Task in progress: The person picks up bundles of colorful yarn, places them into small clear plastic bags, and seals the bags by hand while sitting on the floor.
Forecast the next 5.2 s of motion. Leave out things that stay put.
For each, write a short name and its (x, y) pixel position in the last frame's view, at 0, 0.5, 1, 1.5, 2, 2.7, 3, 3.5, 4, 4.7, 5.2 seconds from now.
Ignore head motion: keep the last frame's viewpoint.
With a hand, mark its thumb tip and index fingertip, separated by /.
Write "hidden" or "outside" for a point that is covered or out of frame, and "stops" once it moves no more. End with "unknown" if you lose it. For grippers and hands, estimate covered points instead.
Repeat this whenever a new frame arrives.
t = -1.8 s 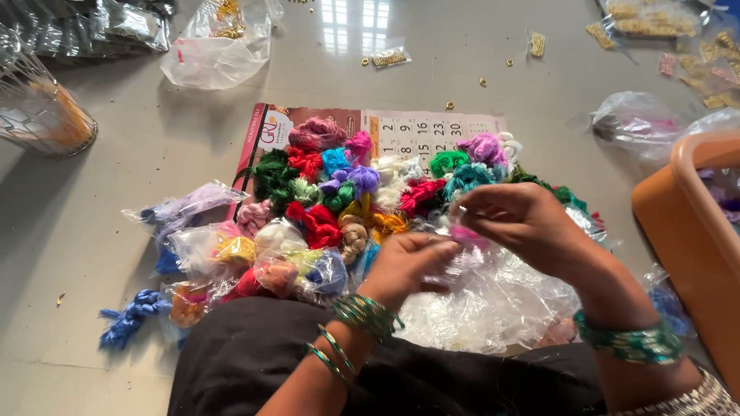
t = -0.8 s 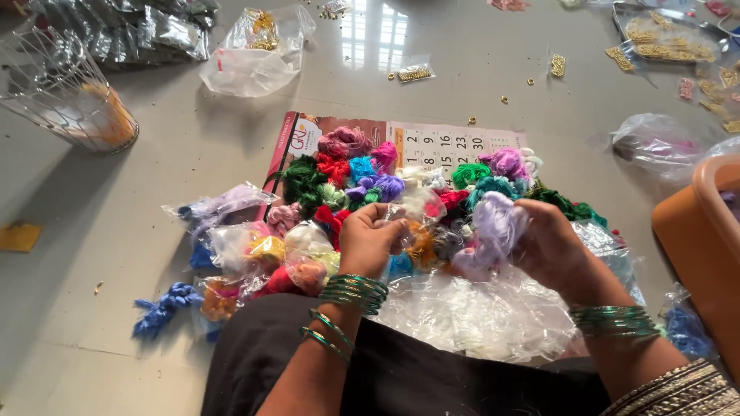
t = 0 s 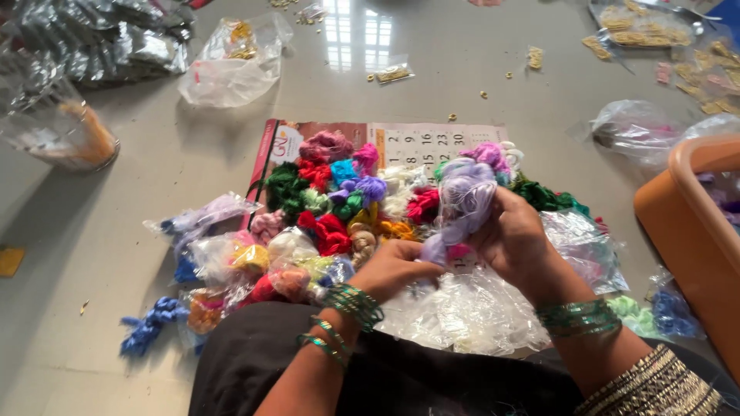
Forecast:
lavender yarn bundle: (462, 202) (414, 277) (398, 236) (419, 223) (419, 207) (400, 267) (409, 254) (429, 246) (427, 243) (417, 249) (453, 208)
small clear plastic bag: (366, 252) (346, 266) (324, 282) (327, 285) (299, 251) (326, 303) (343, 309) hidden hidden (356, 268) (365, 271)
left hand: (438, 270)/(442, 270) (410, 304)/(405, 286) (334, 264)/(326, 248) (338, 254)/(338, 253) (329, 222)/(330, 231) (384, 267)/(422, 280) (406, 269)/(417, 261) (418, 243)/(428, 210) (409, 254)/(400, 232) (381, 232)/(395, 224) (406, 240)/(419, 228)
right hand: (483, 190)/(456, 190) (445, 278)/(405, 231) (454, 218)/(457, 229) (494, 196)/(485, 196) (516, 182)/(509, 179) (420, 226)/(398, 211) (419, 225)/(402, 224) (429, 224)/(415, 231) (435, 241)/(417, 211) (422, 262)/(396, 195) (465, 173)/(437, 190)

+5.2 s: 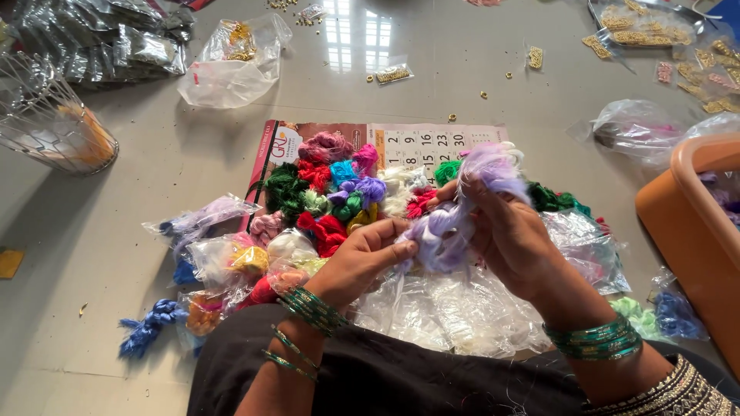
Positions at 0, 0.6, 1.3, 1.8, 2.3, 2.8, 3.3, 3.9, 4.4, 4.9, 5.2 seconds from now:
lavender yarn bundle: (460, 214) (463, 221) (420, 246) (406, 225) (417, 262) (427, 257) (428, 246) (426, 215) (452, 206) (467, 224) (457, 228)
small clear plastic bag: (370, 275) (381, 279) (360, 285) (358, 258) (368, 296) (383, 318) (372, 273) hidden hidden (402, 232) (404, 236)
left hand: (412, 245)/(426, 233) (407, 233)/(428, 236) (397, 231)/(422, 233) (368, 219)/(386, 226) (404, 256)/(417, 256) (437, 276)/(447, 233) (396, 237)/(414, 237) (417, 230)/(416, 237) (429, 231)/(436, 235) (386, 223)/(378, 205) (396, 222)/(390, 213)
right hand: (474, 180)/(444, 196) (485, 184)/(466, 189) (439, 225)/(420, 192) (453, 229)/(435, 226) (435, 240)/(419, 249) (428, 239)/(408, 246) (436, 230)/(410, 220) (426, 226)/(416, 222) (455, 200)/(444, 199) (451, 213)/(451, 220) (429, 234)/(425, 224)

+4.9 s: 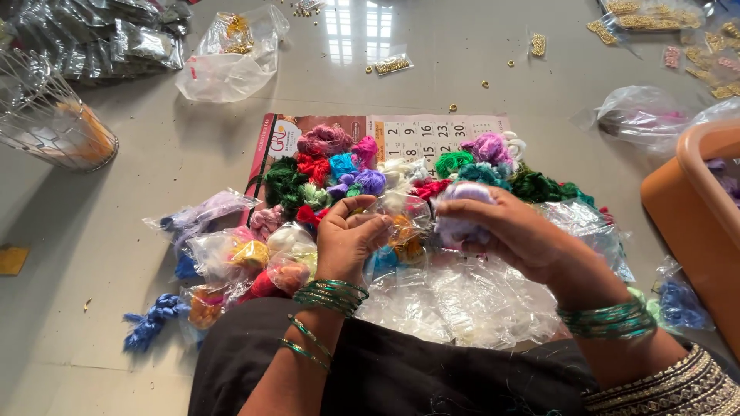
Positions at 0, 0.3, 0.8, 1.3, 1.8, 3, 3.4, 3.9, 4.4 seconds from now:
lavender yarn bundle: (464, 216) (454, 220) (465, 204) (470, 204) (448, 235) (457, 215) (441, 225) (538, 170) (521, 171)
small clear plastic bag: (399, 225) (401, 229) (413, 195) (401, 225) (400, 240) (399, 226) (411, 228) (400, 216) (407, 221)
left hand: (383, 216)/(374, 199) (392, 216)/(387, 207) (364, 188)/(383, 177) (382, 205)/(389, 209) (399, 231)/(388, 239) (373, 206)/(374, 197) (405, 235)/(407, 179) (413, 222)/(401, 195) (438, 240)/(426, 209)
right hand: (447, 205)/(447, 212) (426, 227)/(422, 217) (456, 184)/(443, 187) (441, 201)/(429, 185) (420, 242)/(409, 208) (429, 224)/(426, 226) (414, 234)/(414, 239) (528, 156)/(517, 161) (566, 126)/(494, 141)

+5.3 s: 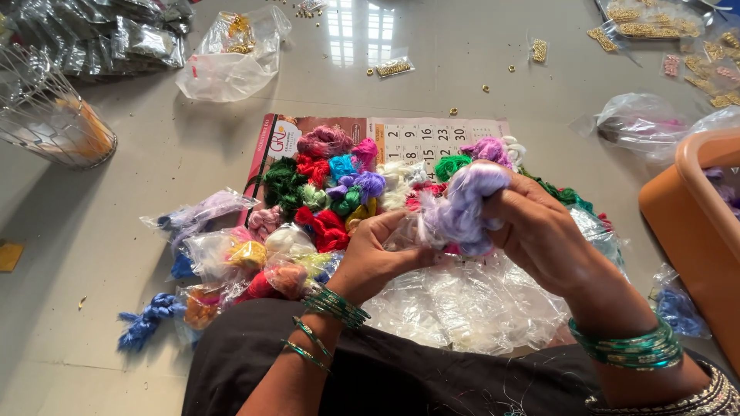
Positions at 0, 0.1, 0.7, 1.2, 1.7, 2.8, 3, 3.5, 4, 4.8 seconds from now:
lavender yarn bundle: (467, 207) (473, 207) (501, 222) (476, 193) (461, 238) (436, 237) (435, 239) (432, 231) (431, 246) (416, 224)
small clear plastic bag: (406, 232) (409, 235) (407, 211) (404, 215) (406, 237) (412, 250) (413, 252) (410, 247) (422, 258) (413, 240)
left hand: (435, 254)/(436, 223) (440, 261)/(436, 227) (433, 230)/(398, 186) (434, 231)/(397, 182) (432, 243)/(418, 195) (421, 248)/(431, 237) (424, 251)/(432, 236) (417, 243)/(421, 220) (424, 255)/(430, 225) (405, 225)/(414, 199)
right hand: (489, 194)/(461, 189) (496, 194)/(466, 189) (502, 169)/(478, 178) (480, 193)/(479, 160) (454, 237)/(445, 223) (446, 244)/(429, 233) (436, 249)/(415, 199) (437, 253)/(416, 220) (432, 259)/(419, 242) (428, 235)/(417, 203)

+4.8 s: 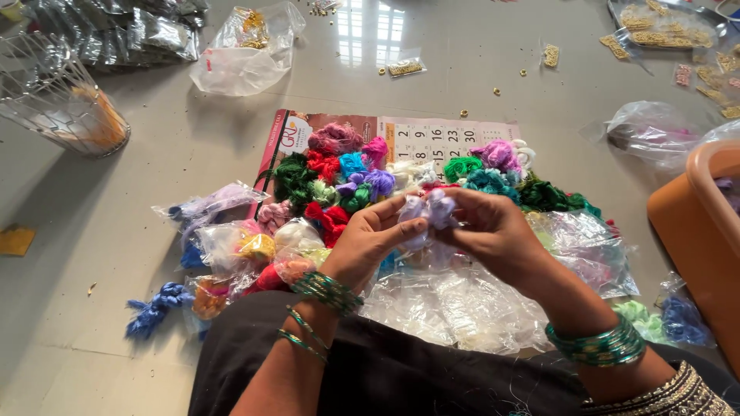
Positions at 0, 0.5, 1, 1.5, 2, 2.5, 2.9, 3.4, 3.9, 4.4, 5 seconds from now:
lavender yarn bundle: (428, 221) (432, 227) (437, 244) (437, 243) (432, 235) (440, 235) (443, 229) (446, 209) (446, 215) (439, 215) (437, 219)
small clear plastic bag: (424, 237) (431, 235) (437, 247) (437, 247) (432, 239) (440, 237) (443, 230) (443, 212) (444, 216) (437, 216) (436, 221)
left hand: (417, 221)/(426, 196) (430, 235)/(439, 236) (433, 234)/(444, 230) (434, 250)/(431, 202) (431, 243)/(419, 188) (438, 251)/(437, 187) (441, 255)/(437, 190) (434, 226)/(416, 219) (441, 237)/(418, 218) (423, 226)/(410, 216) (415, 211)/(404, 213)
right hand: (439, 232)/(429, 200) (439, 210)/(429, 182) (449, 220)/(436, 225) (442, 233)/(429, 235) (435, 224)/(439, 223) (432, 231)/(428, 223) (427, 243)/(422, 240) (426, 224)/(436, 200) (429, 219)/(436, 212) (429, 227)/(420, 205) (424, 229)/(420, 212)

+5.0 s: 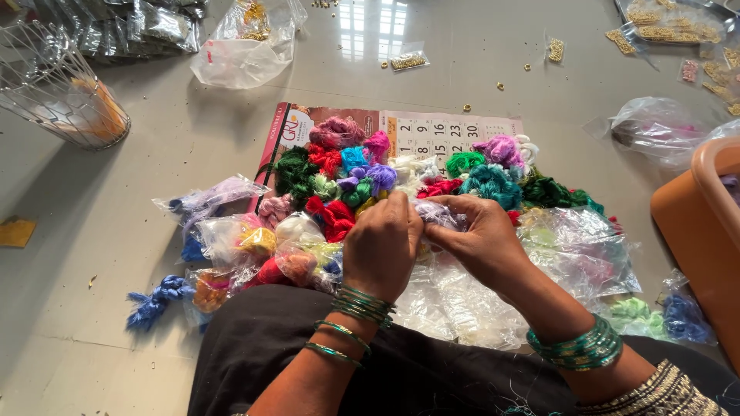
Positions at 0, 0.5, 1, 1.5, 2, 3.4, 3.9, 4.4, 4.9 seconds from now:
lavender yarn bundle: (437, 216) (441, 228) (431, 222) (417, 210) (416, 223) (414, 231) (420, 212) (411, 216) (401, 213)
small clear plastic bag: (436, 217) (439, 229) (431, 223) (416, 213) (416, 223) (414, 231) (420, 212) (411, 216) (401, 213)
left hand: (416, 208)/(404, 209) (416, 211)/(412, 220) (437, 236)/(429, 237) (392, 201)/(401, 216) (399, 208)/(401, 224) (410, 222)/(404, 233) (399, 203)/(407, 208) (413, 213)/(422, 212) (401, 204)/(410, 207)
right hand: (424, 225)/(421, 209) (435, 222)/(425, 208) (438, 235)/(434, 224) (427, 236)/(433, 197) (416, 262)/(404, 244) (403, 280)/(406, 255) (438, 212)/(422, 220) (445, 237)/(434, 194) (436, 247)/(443, 228)

